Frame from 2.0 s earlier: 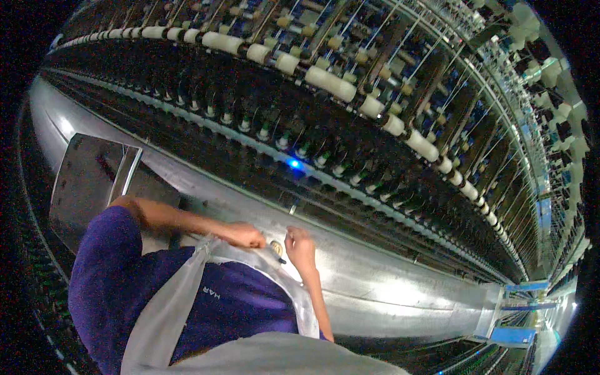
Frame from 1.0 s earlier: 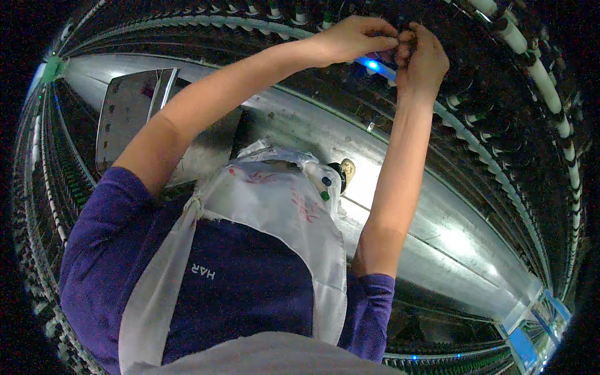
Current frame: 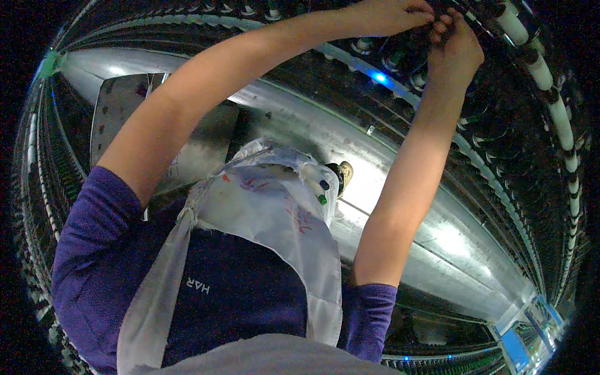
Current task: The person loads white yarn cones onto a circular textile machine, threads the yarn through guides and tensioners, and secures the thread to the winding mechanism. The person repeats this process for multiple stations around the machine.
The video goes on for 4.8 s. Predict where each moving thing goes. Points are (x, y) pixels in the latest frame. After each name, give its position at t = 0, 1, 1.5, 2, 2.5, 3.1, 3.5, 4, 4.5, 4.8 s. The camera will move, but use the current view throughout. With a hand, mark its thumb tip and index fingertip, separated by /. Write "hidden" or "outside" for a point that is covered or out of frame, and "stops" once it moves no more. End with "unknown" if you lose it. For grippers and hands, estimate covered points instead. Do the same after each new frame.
green bobbin with white yarn: hidden hidden hidden (385, 48) (368, 83) (342, 134) (320, 123) (322, 124) (313, 93) (278, 75)
left hand: (430, 14)/(429, 13) (432, 23)/(435, 31) (293, 116)/(297, 111) (401, 47)/(394, 33) (448, 23)/(445, 11) (372, 20)/(388, 36) (306, 141)/(317, 132) (313, 136)/(354, 112) (327, 101)/(354, 83) (292, 83)/(313, 65)
right hand: (457, 17)/(449, 15) (412, 51)/(406, 54) (319, 200)/(316, 198) (327, 208)/(325, 203) (335, 199)/(332, 192) (329, 127)/(348, 105) (329, 129)/(333, 118) (324, 147)/(334, 138) (384, 114)/(373, 120) (486, 143)/(478, 134)

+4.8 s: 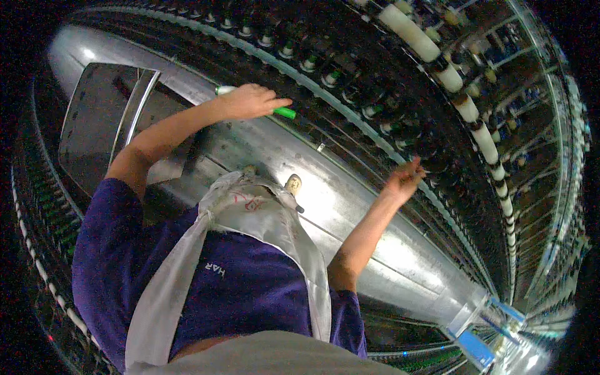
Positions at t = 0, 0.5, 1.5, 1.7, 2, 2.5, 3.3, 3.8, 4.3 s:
green bobbin with white yarn: (255, 101) (236, 77) (287, 86) (332, 89) (347, 92) hidden hidden hidden hidden
white segmented clearer roller: hidden hidden hidden hidden hidden hidden (446, 79) (422, 42) (356, 113)
left hand: (268, 112)/(289, 100) (233, 61)/(233, 64) (281, 82)/(285, 70) (326, 98)/(334, 82) (345, 96)/(347, 79) (373, 95)/(380, 83) (356, 110)/(359, 100) (401, 56)/(423, 48) (359, 115)/(382, 108)
right hand: (422, 170)/(416, 164) (350, 123)/(357, 117) (367, 120)/(370, 123) (372, 109)/(374, 111) (371, 104)/(372, 98) (411, 92)/(406, 80) (444, 70)/(435, 70) (338, 113)/(336, 117) (429, 40)/(433, 39)

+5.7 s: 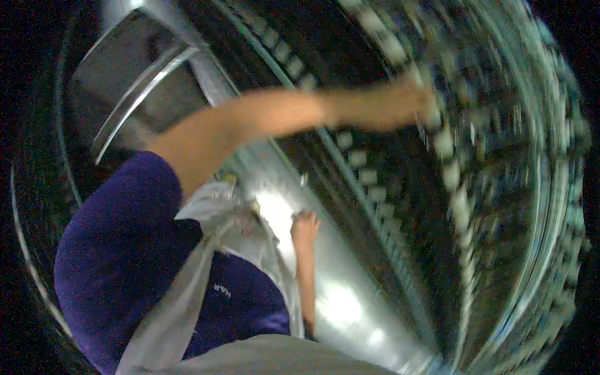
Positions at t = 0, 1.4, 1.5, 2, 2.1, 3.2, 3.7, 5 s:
metal cart with bobbins: (136, 84) (104, 34) (104, 31) (92, 13) hidden hidden hidden hidden
left hand: (411, 113)/(426, 109) (99, 86)/(98, 63) (97, 82)/(97, 60) (80, 48)/(85, 31) (79, 39)/(84, 23) unknown
right hand: (296, 217)/(298, 210) (148, 35)/(137, 26) (146, 32)/(135, 24) (120, 10)/(113, 6) (118, 6)/(111, 1) unknown

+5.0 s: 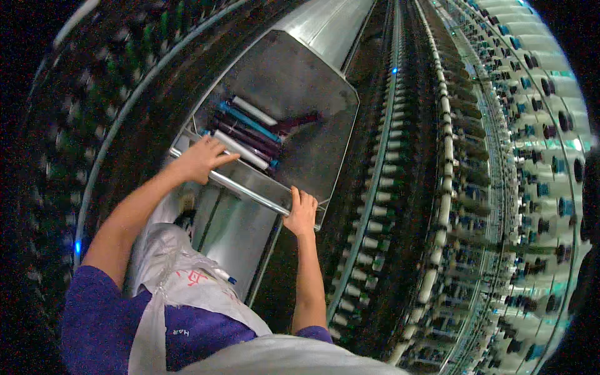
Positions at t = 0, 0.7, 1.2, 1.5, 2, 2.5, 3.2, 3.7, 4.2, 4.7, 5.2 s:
metal cart with bobbins: (270, 122) (340, 41) (356, 25) (358, 27) (356, 23) (354, 19) (385, 9) stops
purple bobbin of white roving: hidden hidden hidden hidden hidden (512, 24) (512, 24) (500, 15) (488, 9) (499, 20) (509, 33)
left hand: (206, 173)/(237, 155) (291, 63)/(311, 53) (332, 47)/(345, 41) (333, 40)/(345, 35) (327, 27)/(339, 23) (325, 25)/(336, 21) (375, 13)/(382, 12) outside outside (502, 5)/(502, 4) (503, 11)/(504, 9)
right hand: (288, 211)/(294, 185) (342, 98)/(345, 80) (378, 67)/(380, 61) (455, 76)/(457, 74) (461, 98)/(463, 101) (434, 88)/(434, 89) (465, 28)/(466, 31) (467, 6)/(482, 10) (466, 4)/(478, 5) (471, 26)/(475, 27) (507, 28)/(510, 29)

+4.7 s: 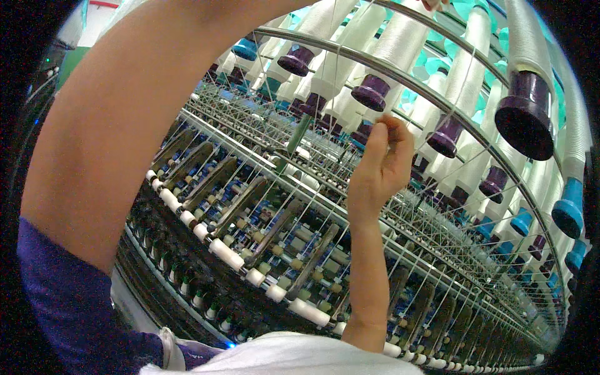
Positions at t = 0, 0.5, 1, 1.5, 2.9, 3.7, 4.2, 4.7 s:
purple bobbin of white roving: (418, 26) (428, 48) hidden hidden hidden hidden hidden (435, 38)
white roving strand: (398, 98) (391, 129) (383, 159) (350, 187) (370, 216) (341, 193) (322, 203) (316, 207)
left hand: outside outside (369, 0)/outside (332, 202)/(334, 189) (349, 194)/(347, 192) (336, 211)/(334, 211) (313, 226)/(311, 223) (310, 224)/(308, 223)
right hand: (380, 120)/(386, 108) (421, 36)/(427, 35) (389, 151)/(383, 150) (361, 188)/(363, 187) (379, 244)/(380, 237) unknown

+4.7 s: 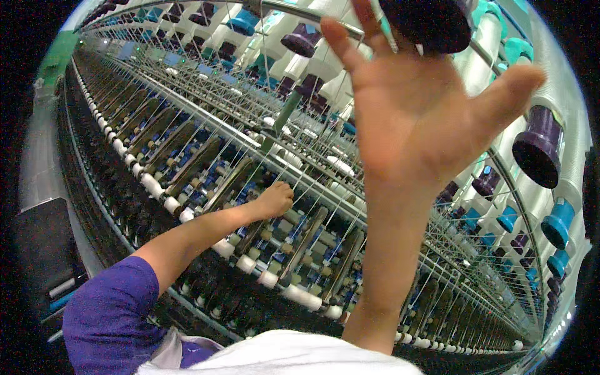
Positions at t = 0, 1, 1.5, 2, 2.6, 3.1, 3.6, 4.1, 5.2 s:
white roving strand: (294, 187) (280, 216) (280, 211) (287, 220) (298, 220) (290, 228) hidden hidden hidden
left hand: (288, 206)/(286, 205) (269, 229)/(270, 223) (271, 195)/(276, 198) (286, 217)/(279, 218) (149, 365)/(143, 360) (229, 297)/(233, 288) (274, 246)/(276, 232) (270, 250)/(273, 246) (267, 257)/(270, 256)
right hand: (514, 76)/outside (288, 188)/(290, 172) (291, 221)/(291, 219) (285, 223)/(285, 220) (302, 221)/(299, 219) (294, 231)/(292, 229) (293, 228)/(293, 225) (290, 225)/(289, 222) (295, 228)/(293, 227)

